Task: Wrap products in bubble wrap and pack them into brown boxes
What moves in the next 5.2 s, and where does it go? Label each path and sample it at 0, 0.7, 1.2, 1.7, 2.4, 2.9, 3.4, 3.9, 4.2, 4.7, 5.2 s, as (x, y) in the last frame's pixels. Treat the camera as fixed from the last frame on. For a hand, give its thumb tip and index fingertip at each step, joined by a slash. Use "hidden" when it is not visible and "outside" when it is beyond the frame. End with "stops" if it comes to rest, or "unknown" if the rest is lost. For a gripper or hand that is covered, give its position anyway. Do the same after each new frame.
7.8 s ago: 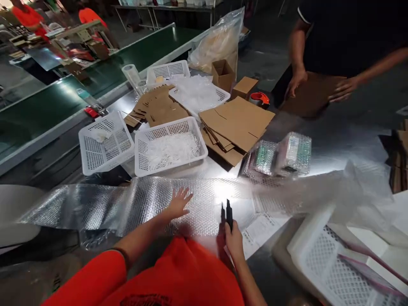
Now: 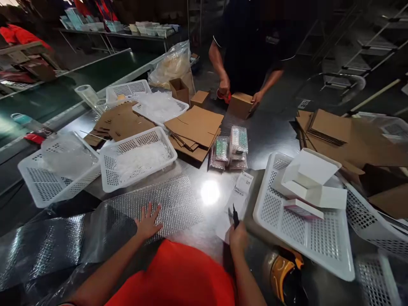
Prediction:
black utility knife: hidden (212, 211) (210, 200) (209, 190) (192, 197) (189, 195) (164, 205) (150, 207) (148, 206) (149, 206) (157, 204)
long bubble wrap strip: (115, 223) (143, 220) (144, 220) (145, 214) (151, 212) (151, 215) (148, 214) stops
left hand: (161, 222)/(159, 206) (184, 220)/(183, 203) (149, 217)/(143, 203) (169, 203)/(168, 193) (147, 209)/(143, 187) (144, 213)/(144, 193) (139, 214)/(140, 192) (141, 214)/(140, 193) (141, 214)/(140, 193) (146, 214)/(143, 191) (148, 217)/(145, 192)

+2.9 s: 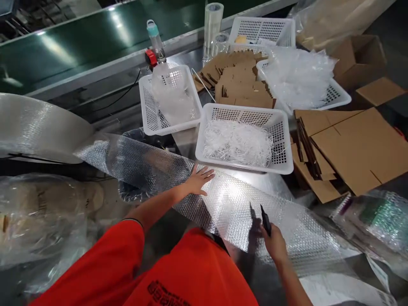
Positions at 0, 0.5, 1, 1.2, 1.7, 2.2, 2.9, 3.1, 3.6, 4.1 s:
black utility knife: (266, 222) (230, 205) (216, 195) (214, 193) (215, 193) (222, 196) (277, 223) (280, 225) (281, 225) (353, 263)
left hand: (207, 195)/(215, 176) (203, 193)/(212, 173) (205, 195)/(211, 173) (204, 195)/(211, 172) (209, 199)/(216, 174) (208, 201)/(216, 176) (205, 199)/(213, 176) (211, 203)/(221, 179) (249, 227)/(251, 196) (247, 225)/(249, 196)
right hand: (260, 224)/(261, 227) (230, 209)/(234, 210) (216, 196)/(222, 198) (214, 195)/(219, 195) (213, 194)/(218, 195) (222, 197)/(226, 197) (278, 227)/(280, 224) (281, 229)/(284, 227) (280, 226)/(282, 227) (349, 267)/(355, 267)

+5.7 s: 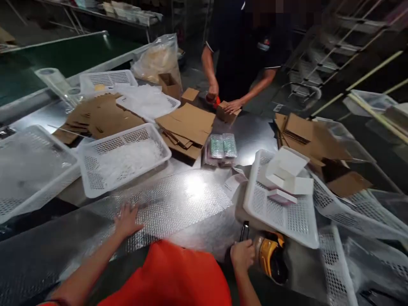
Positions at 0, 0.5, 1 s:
black utility knife: (244, 235) (246, 245) (246, 245)
left hand: (140, 223)/(137, 204) (167, 215)/(167, 202) (170, 228)/(171, 213)
right hand: (240, 241)/(247, 240) (294, 206)/(289, 196) unknown

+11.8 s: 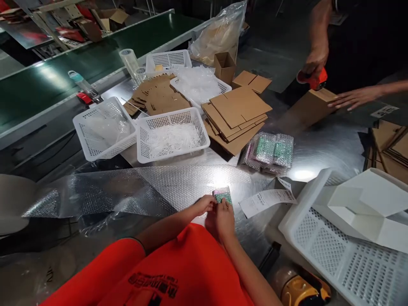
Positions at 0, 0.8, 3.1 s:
small pink and green product box: (222, 198) (220, 201) (197, 201)
short bubble wrap piece: (222, 196) (220, 200) (196, 199)
left hand: (220, 199)/(217, 203) (217, 199)/(211, 203) (193, 201)/(195, 198)
right hand: (219, 209)/(214, 205) (219, 201)/(224, 200) (198, 202)/(204, 198)

